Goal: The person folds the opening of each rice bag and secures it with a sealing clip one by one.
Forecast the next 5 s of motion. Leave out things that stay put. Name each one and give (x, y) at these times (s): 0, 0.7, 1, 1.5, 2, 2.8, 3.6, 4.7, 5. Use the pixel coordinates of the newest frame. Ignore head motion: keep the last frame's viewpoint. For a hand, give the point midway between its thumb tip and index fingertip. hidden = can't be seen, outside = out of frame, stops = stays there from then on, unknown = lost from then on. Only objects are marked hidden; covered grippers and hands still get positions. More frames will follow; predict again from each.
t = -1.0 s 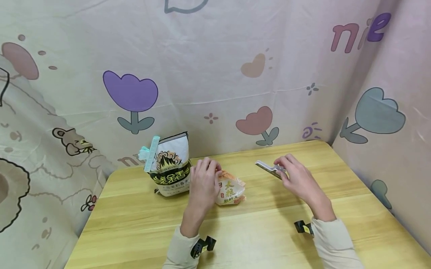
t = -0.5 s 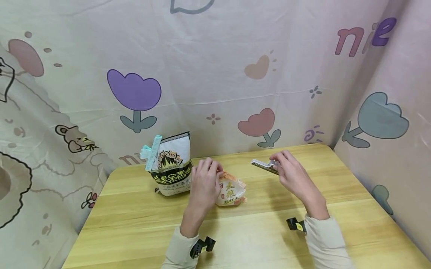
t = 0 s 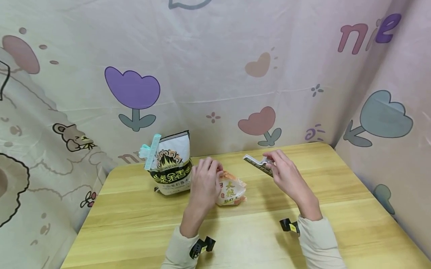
white and black sealing clip: (259, 165) (251, 172) (246, 175) (240, 178) (236, 178) (233, 178) (231, 177) stops
left hand: (218, 173) (218, 173) (218, 173) (218, 173) (217, 171) (211, 172) (209, 170) stops
right hand: (263, 162) (254, 169) (249, 171) (241, 174) (237, 175) (235, 174) (232, 172) (229, 173) (227, 172)

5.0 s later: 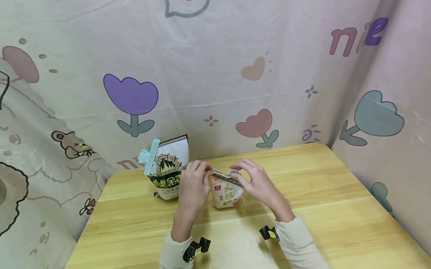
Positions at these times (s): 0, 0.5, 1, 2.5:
white and black sealing clip: (228, 178) (223, 176) (218, 173) (219, 152)
small orange and white rice bag: (226, 191) (224, 192) (223, 192) (223, 168)
left hand: (206, 173) (205, 174) (205, 174) (209, 152)
right hand: (227, 174) (215, 174) (214, 174) (218, 151)

